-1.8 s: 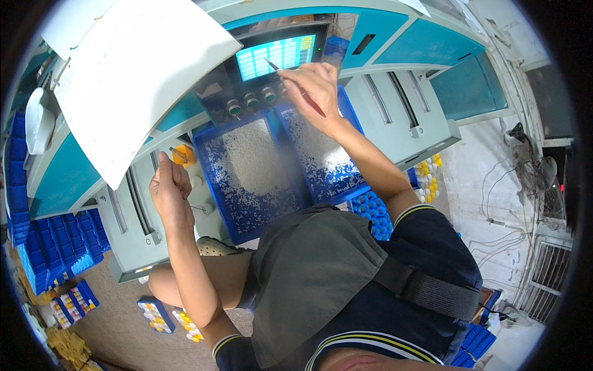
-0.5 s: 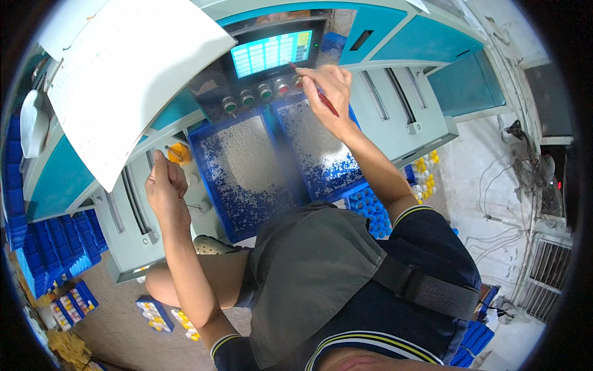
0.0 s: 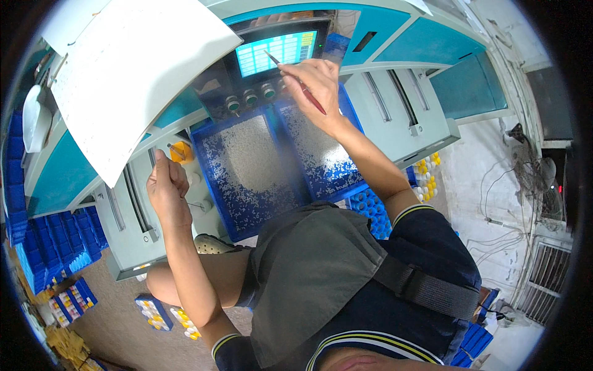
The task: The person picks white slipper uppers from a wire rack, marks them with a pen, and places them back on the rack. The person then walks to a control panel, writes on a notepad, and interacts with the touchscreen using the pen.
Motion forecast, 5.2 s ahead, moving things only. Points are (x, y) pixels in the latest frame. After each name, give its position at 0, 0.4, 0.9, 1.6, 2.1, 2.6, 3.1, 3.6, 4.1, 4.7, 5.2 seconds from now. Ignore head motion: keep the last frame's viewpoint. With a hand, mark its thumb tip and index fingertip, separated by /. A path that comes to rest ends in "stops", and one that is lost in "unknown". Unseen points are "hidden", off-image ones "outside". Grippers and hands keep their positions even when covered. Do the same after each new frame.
dark red pen: (298, 84) (292, 88) (300, 89) (308, 88) (309, 90) (317, 89) (321, 86) (308, 84) (300, 83) (300, 92) (306, 90)
left hand: (156, 151)/(170, 179) (156, 150)/(171, 178) (158, 150)/(172, 180) (164, 149)/(178, 175) stops
right hand: (285, 81)/(284, 69) (279, 83)/(276, 73) (287, 84)/(284, 71) (296, 82)/(294, 70) (297, 83)/(295, 70) (306, 82)/(304, 69) (310, 78)/(308, 66) (293, 80)/(293, 67) (289, 79)/(288, 67) (288, 87)/(286, 77) (294, 82)/(292, 73)

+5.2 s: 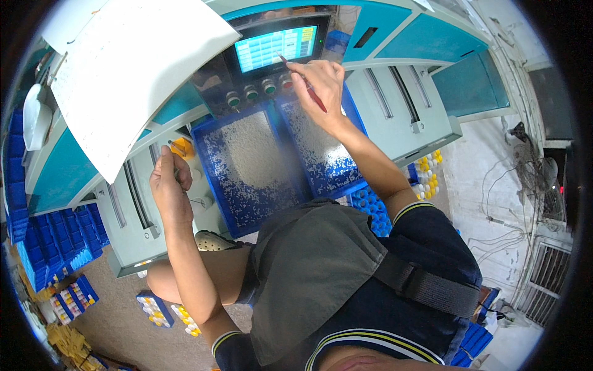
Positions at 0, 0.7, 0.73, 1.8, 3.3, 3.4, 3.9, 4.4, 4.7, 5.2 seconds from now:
dark red pen: (306, 85) (300, 85) (299, 84) (319, 87) (316, 89) (317, 89) (306, 90) (302, 89) (306, 90) (314, 88)
light green paper slips: (177, 174) (178, 174) (178, 174) (179, 174) (173, 161) (174, 161) (177, 163) stops
left hand: (163, 146)/(178, 168) (163, 146)/(177, 168) (163, 146)/(177, 168) (165, 145)/(180, 164) (185, 158)/(180, 147) (187, 160)/(180, 146) (188, 156)/(184, 144) stops
right hand: (294, 78)/(292, 68) (288, 79)/(285, 69) (285, 80)/(284, 70) (306, 76)/(305, 67) (307, 81)/(304, 72) (308, 80)/(306, 71) (295, 83)/(293, 73) (290, 85)/(288, 74) (297, 85)/(295, 76) (305, 81)/(302, 74)

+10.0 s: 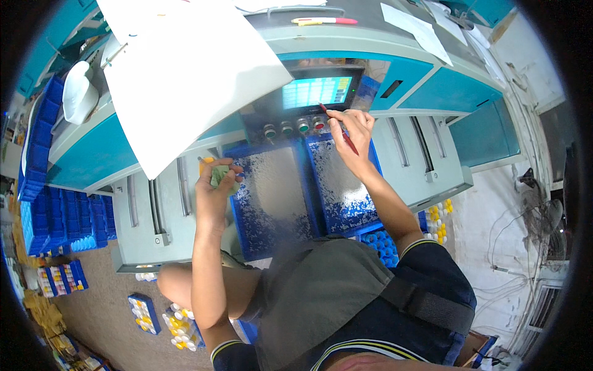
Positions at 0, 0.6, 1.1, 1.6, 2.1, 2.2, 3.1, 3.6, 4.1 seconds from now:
dark red pen: (341, 130) (327, 132) (339, 130) (339, 130) (339, 131) (338, 131) (310, 148) (315, 147) (309, 167)
light green paper slips: (221, 175) (220, 176) (221, 176) (223, 176) (222, 178) (222, 178) (240, 176) (271, 173) (269, 169)
right hand: (333, 122)/(331, 115) (317, 126)/(316, 116) (332, 124)/(330, 117) (332, 124)/(330, 117) (332, 124)/(331, 118) (332, 125)/(330, 118) (307, 166)/(300, 150) (301, 158)/(302, 152) (295, 182)/(299, 175)

